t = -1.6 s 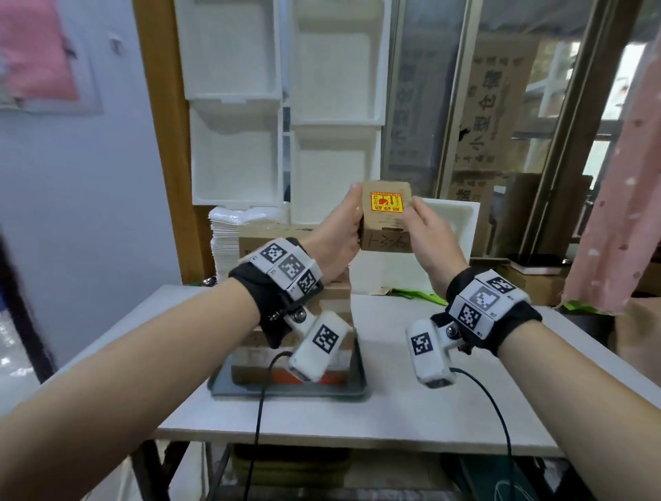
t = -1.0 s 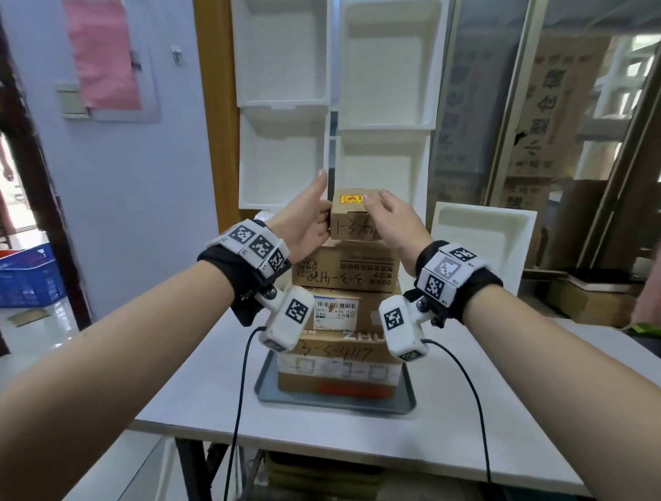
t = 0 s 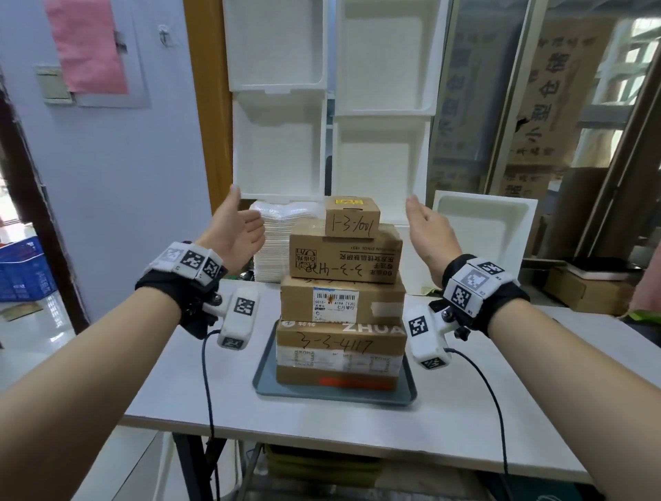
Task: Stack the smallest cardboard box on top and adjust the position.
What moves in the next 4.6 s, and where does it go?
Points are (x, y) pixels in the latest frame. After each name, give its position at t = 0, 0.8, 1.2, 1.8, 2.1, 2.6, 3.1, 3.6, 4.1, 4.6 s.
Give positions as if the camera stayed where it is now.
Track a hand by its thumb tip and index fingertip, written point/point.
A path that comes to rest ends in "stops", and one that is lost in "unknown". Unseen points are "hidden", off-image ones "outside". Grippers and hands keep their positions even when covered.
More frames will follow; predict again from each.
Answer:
small cardboard box with yellow sticker: (352, 217) (352, 217) (352, 217) (352, 217) (352, 217) (352, 217) (352, 217) (352, 217) (352, 217) (418, 215)
left hand: (240, 187)/(258, 218) (260, 302)/(270, 333) (284, 301)/(290, 331) (311, 300)/(312, 325) (324, 279)/(349, 299) (332, 274)/(361, 293) (325, 260)/(349, 274) (340, 232)/(370, 255) (330, 167)/(334, 190) (390, 151)/(384, 185)
right hand: (410, 194)/(411, 203) (414, 322)/(394, 343) (431, 324)/(401, 341) (467, 323)/(434, 342) (477, 303)/(446, 306) (471, 300)/(439, 308) (479, 282)/(447, 288) (470, 246)/(442, 262) (474, 191)/(465, 205) (452, 145)/(438, 182)

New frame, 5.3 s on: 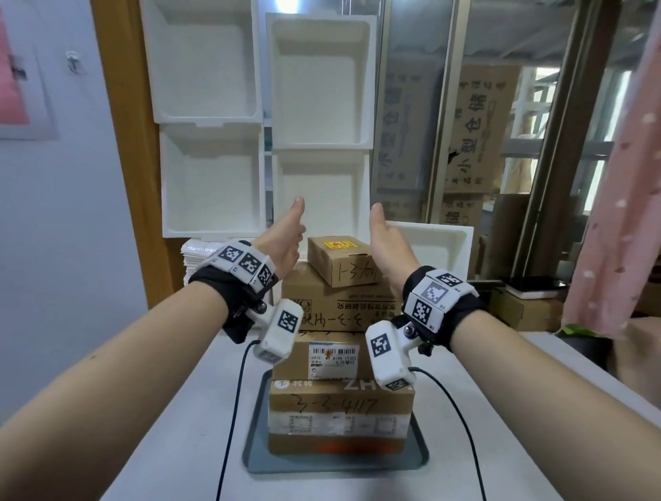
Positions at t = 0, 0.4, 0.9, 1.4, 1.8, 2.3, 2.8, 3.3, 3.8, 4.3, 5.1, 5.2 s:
left hand: (302, 199)/(299, 226) (305, 197)/(305, 233) (280, 205)/(285, 236) (290, 204)/(298, 235) (287, 207)/(291, 236) (292, 197)/(304, 234) (298, 200)/(299, 237) (309, 205)/(308, 239) (305, 207)/(308, 233) (273, 261)/(308, 277) (272, 266)/(289, 285) (271, 266)/(294, 289)
right hand: (377, 205)/(374, 217) (380, 204)/(373, 219) (385, 198)/(379, 211) (377, 187)/(372, 202) (387, 198)/(383, 210) (379, 190)/(378, 203) (367, 208)/(374, 223) (368, 214)/(373, 228) (363, 215)/(371, 233) (416, 263)/(390, 290) (411, 286)/(383, 301) (411, 285)/(384, 300)

